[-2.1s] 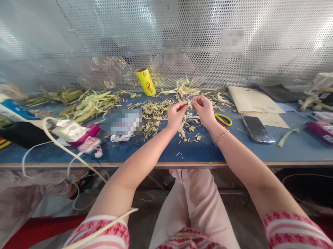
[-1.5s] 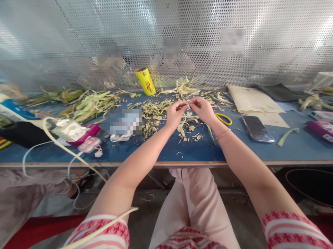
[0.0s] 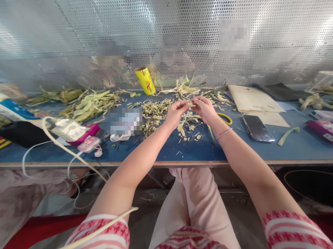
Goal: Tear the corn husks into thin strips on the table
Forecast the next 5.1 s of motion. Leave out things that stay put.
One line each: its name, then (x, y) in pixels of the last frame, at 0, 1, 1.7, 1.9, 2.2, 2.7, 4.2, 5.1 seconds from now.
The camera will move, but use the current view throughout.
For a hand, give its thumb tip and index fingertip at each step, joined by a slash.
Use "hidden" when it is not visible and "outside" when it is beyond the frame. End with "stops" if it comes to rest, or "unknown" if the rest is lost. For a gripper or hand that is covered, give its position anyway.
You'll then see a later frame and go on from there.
small thin corn husk strip: (190, 104) (190, 104) (187, 108) (187, 107) (189, 105) (187, 110) (188, 107) (189, 112)
left hand: (190, 105)/(189, 102) (189, 104)/(187, 104) (187, 102)/(184, 106) (187, 100)/(183, 105) (190, 101)/(185, 105) (186, 100)/(182, 105) (186, 99)/(184, 105) (192, 105)/(187, 110)
right hand: (191, 97)/(194, 101) (192, 96)/(195, 103) (186, 101)/(190, 105) (186, 102)/(189, 105) (189, 97)/(193, 103) (189, 98)/(193, 102) (187, 98)/(192, 103) (188, 101)/(193, 106)

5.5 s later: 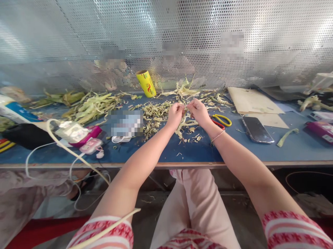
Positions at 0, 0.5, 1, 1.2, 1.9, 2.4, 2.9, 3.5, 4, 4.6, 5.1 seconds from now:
left hand: (186, 102)/(183, 109) (189, 104)/(185, 111) (183, 102)/(181, 108) (184, 101)/(181, 108) (192, 109)/(187, 106) (192, 109)/(188, 106) (193, 111)/(189, 108) (194, 112)/(189, 109) (191, 110)/(187, 106) (187, 100)/(183, 108) (184, 99)/(180, 107)

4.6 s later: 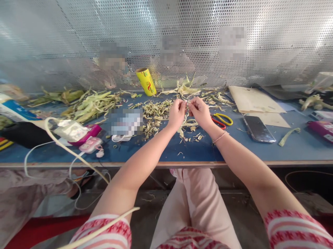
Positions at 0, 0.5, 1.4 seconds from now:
left hand: (188, 99)/(184, 107) (185, 97)/(181, 105) (189, 105)/(191, 101)
right hand: (186, 103)/(191, 106) (184, 103)/(190, 106) (193, 96)/(195, 101)

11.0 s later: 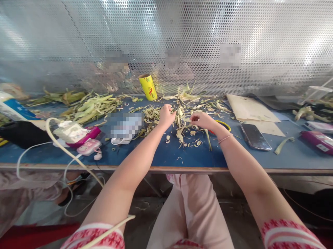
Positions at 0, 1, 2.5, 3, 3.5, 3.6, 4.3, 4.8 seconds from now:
long pale curled corn husk: hidden (199, 111) (188, 105) (188, 107) (190, 99) stops
left hand: (174, 113)/(171, 107) (195, 126)/(194, 122) (188, 113)/(187, 112) stops
right hand: (188, 124)/(191, 122) (200, 101)/(203, 103) (189, 114)/(185, 113) (189, 114)/(187, 115) (189, 113)/(187, 114) (189, 112)/(188, 111) (189, 113)/(189, 115) (189, 114)/(189, 114)

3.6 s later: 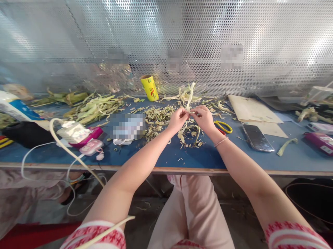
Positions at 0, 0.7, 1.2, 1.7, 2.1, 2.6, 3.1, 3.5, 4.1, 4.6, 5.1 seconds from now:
long pale curled corn husk: (190, 99) (193, 100) (192, 100) (189, 99) (192, 99) (202, 104) (206, 107) (200, 122) (189, 106) (191, 105) (190, 102)
left hand: (189, 113)/(188, 115) (189, 114)/(189, 114) (189, 115)/(188, 115) (190, 114)/(189, 114) (189, 115)/(188, 115) (187, 112)/(183, 110) stops

